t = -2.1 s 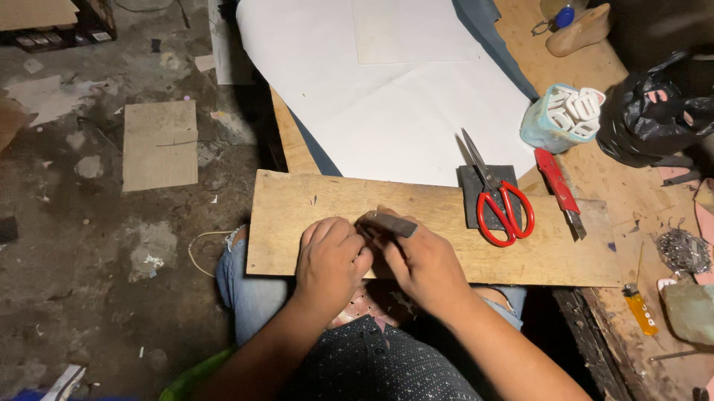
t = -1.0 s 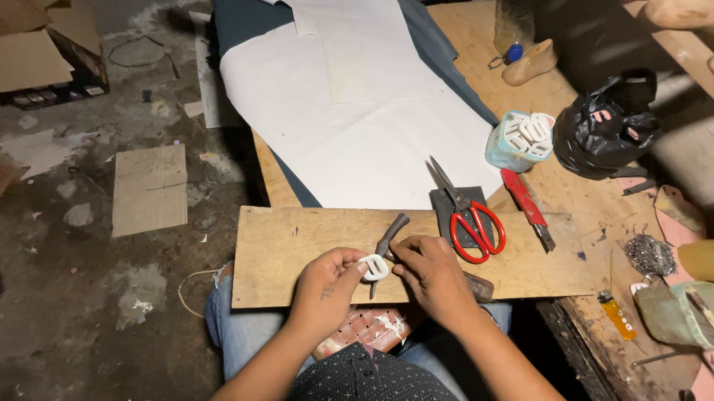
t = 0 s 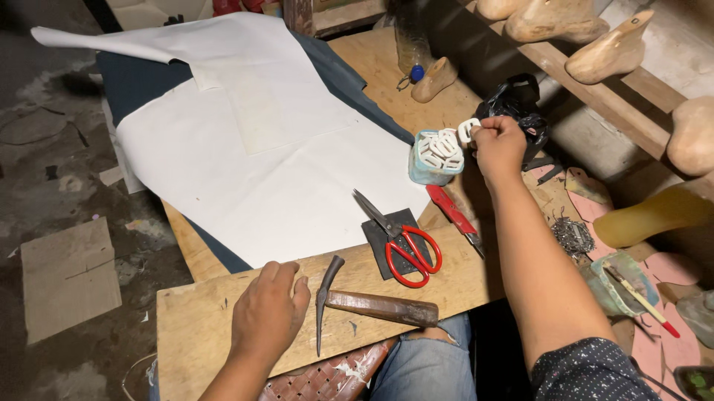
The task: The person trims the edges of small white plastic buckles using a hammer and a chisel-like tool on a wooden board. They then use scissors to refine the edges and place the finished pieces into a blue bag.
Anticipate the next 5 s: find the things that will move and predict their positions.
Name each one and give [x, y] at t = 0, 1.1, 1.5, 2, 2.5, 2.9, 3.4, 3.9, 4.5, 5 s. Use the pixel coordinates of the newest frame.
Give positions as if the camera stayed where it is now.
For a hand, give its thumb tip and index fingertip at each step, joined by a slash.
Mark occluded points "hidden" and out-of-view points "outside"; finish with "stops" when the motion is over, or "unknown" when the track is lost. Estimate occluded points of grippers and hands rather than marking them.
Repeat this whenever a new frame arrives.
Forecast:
light blue tub of white buckles: [436, 157] [431, 152] [530, 182] [531, 180] [537, 185] stops
red-handled scissors: [398, 238] [398, 238] [398, 238] [398, 238] [390, 230] [395, 231] [521, 233] [512, 226] [519, 233] [525, 240]
dark grey square pad: [392, 243] [392, 243] [392, 243] [392, 243] [381, 238] [386, 239] [504, 251] [503, 250] [509, 243] [509, 243]
red utility knife: [454, 217] [454, 217] [454, 217] [454, 217] [454, 217] [454, 217] [454, 217] [454, 217] [498, 200] [529, 220]
left hand: [302, 281]/[294, 272] [295, 281]/[287, 271] [296, 283]/[286, 275] [294, 282]/[285, 272] [295, 281]/[286, 273] [297, 278]/[289, 269] [298, 280]/[290, 271] [299, 279]/[290, 270] [299, 279]/[290, 271] [260, 286]/[254, 269]
right hand: [474, 127]/[481, 124] [413, 158]/[443, 126] [513, 176]/[559, 158] [512, 176]/[570, 156] [379, 268]/[419, 222] [380, 257]/[414, 208] [505, 252]/[539, 218] [510, 238]/[524, 219] [500, 216]/[511, 201] [492, 258]/[510, 238]

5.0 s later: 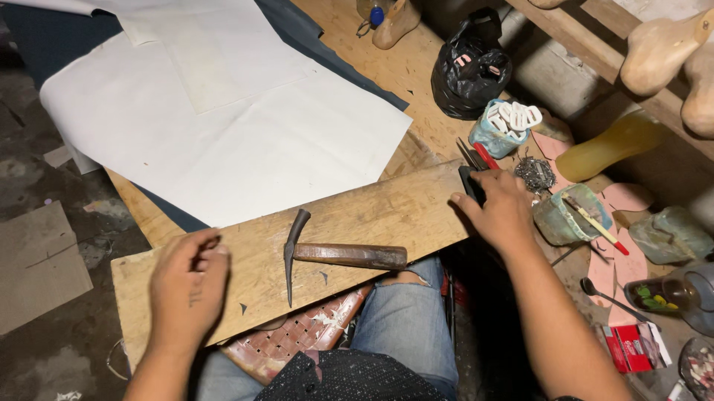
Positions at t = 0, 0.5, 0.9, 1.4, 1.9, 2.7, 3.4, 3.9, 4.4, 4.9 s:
wooden-handled hammer: [335, 255] [335, 255] [360, 232] [459, 178] [451, 176] [440, 188] stops
long wooden board: [307, 256] [313, 258] [303, 260] [182, 293] [32, 286] [18, 292] [84, 235] [113, 239] [126, 239] [126, 239]
wooden shoe last: hidden hidden hidden [191, 308] [191, 308] [191, 308] [191, 308] [191, 308] [195, 304] [269, 342]
left hand: [224, 247]/[217, 231] [150, 311]/[161, 309] [115, 312]/[139, 313] outside outside outside [123, 263]/[81, 253] [138, 252]/[91, 222] [156, 265]/[147, 262] [209, 289]/[203, 276]
right hand: [461, 202]/[477, 181] [435, 220]/[441, 204] [385, 256]/[403, 231] [468, 198]/[490, 195] [463, 195]/[487, 181] [100, 141]/[118, 159] [143, 330]/[144, 286] [306, 347]/[306, 308] [270, 335]/[275, 314] [297, 340]/[290, 312]

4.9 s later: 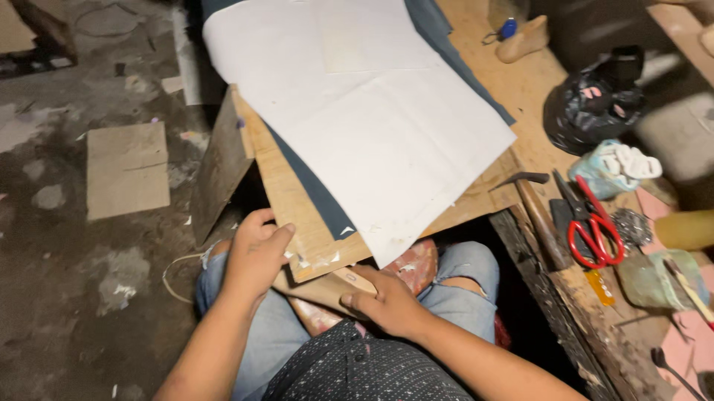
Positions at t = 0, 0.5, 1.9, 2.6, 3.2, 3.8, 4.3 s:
wooden shoe last: [329, 290] [671, 205] hidden hidden hidden hidden hidden
blue fabric tote bag: outside outside outside outside outside outside [288, 323]
left hand: [290, 227]/[285, 216] [271, 233]/[272, 224] [287, 261]/[280, 248] outside outside outside outside
right hand: [349, 299]/[346, 273] [696, 274]/[658, 233] [511, 127]/[514, 112] [249, 275]/[244, 259] [276, 257]/[270, 242] [367, 237]/[360, 219] [383, 357]/[353, 307]

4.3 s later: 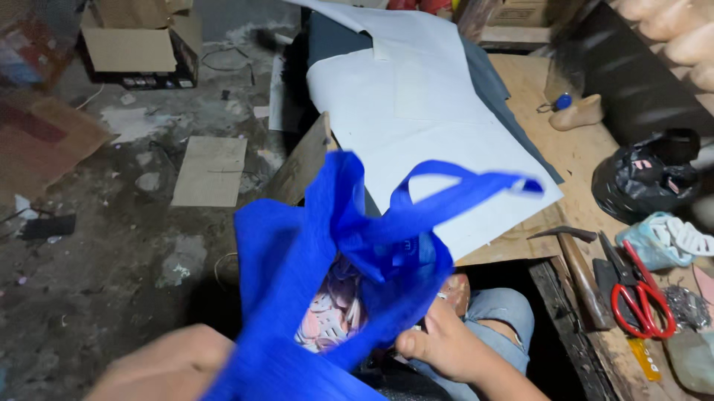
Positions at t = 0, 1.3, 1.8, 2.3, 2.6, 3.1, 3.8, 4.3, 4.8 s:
blue fabric tote bag: [329, 284] [349, 307] [327, 291] [293, 282] [327, 278] [338, 269] [332, 261] stops
left hand: [198, 394]/[212, 389] [330, 341]/[334, 323] [388, 383]/[386, 391] [370, 270]/[377, 251] [341, 243]/[336, 234] [398, 235]/[397, 195] [412, 222]/[400, 218] [413, 222]/[411, 201] [414, 218]/[412, 200]
right hand: [399, 341]/[380, 300] [377, 303]/[361, 295] [299, 302]/[280, 292] [304, 329]/[290, 314] [373, 275]/[364, 259] [408, 201]/[409, 163] [437, 161]/[437, 148] [432, 166]/[432, 162] [448, 149]/[456, 145]

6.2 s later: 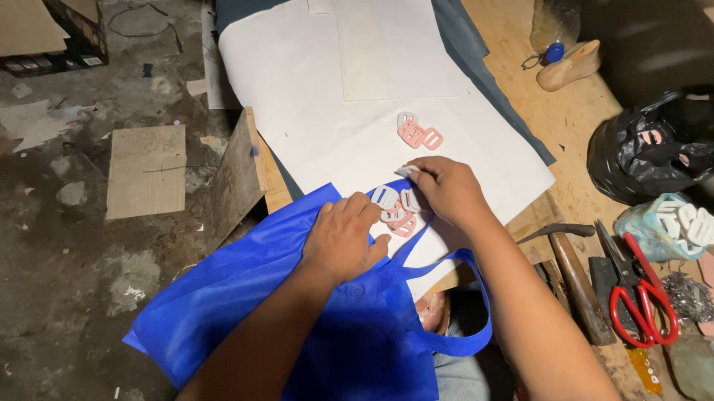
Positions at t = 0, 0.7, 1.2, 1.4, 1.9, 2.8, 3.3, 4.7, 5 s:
handful of pink and white buckles: [397, 208] [397, 208] [397, 208] [397, 208] [397, 208] [389, 211] [385, 214] [419, 143] [419, 143]
left hand: [385, 241]/[377, 219] [384, 241]/[376, 220] [383, 241]/[376, 217] [381, 241]/[376, 218] [383, 239]/[377, 217] [381, 238]/[375, 210] [376, 225]/[374, 207] stops
right hand: [413, 174]/[411, 164] [431, 204]/[431, 192] [434, 159]/[432, 158] [431, 138]/[431, 134] [415, 200]/[419, 187] [395, 214]/[406, 196] [389, 230]/[395, 206] [439, 143]/[447, 132] [478, 198]/[494, 178]

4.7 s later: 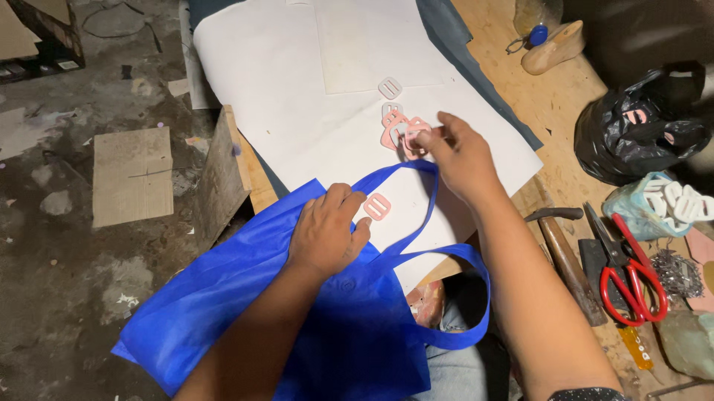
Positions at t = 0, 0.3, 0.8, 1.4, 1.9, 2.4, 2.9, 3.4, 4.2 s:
blue fabric tote bag: [279, 306] [278, 303] [282, 308] [277, 318] [285, 327] [273, 330] [275, 329] [270, 335] [267, 335]
pink plastic buckle: [377, 206] [377, 206] [376, 208] [397, 184] [378, 157] stops
white plastic buckle: hidden hidden hidden [354, 300] [353, 300] [378, 242] [435, 153] hidden hidden
left hand: [365, 223]/[363, 199] [365, 222]/[363, 196] [345, 220]/[351, 198] [318, 260]/[312, 215] [325, 254]/[314, 228] [334, 349]/[331, 314] [315, 330]/[299, 328] [293, 349]/[278, 361] [288, 385]/[279, 391]
right hand: [426, 132]/[433, 121] [468, 187]/[484, 166] [390, 198]/[399, 191] [395, 186]/[406, 172] [358, 311]/[341, 281] [389, 253]/[380, 239] [436, 148]/[442, 141] [330, 323]/[318, 302] [330, 346]/[312, 322]

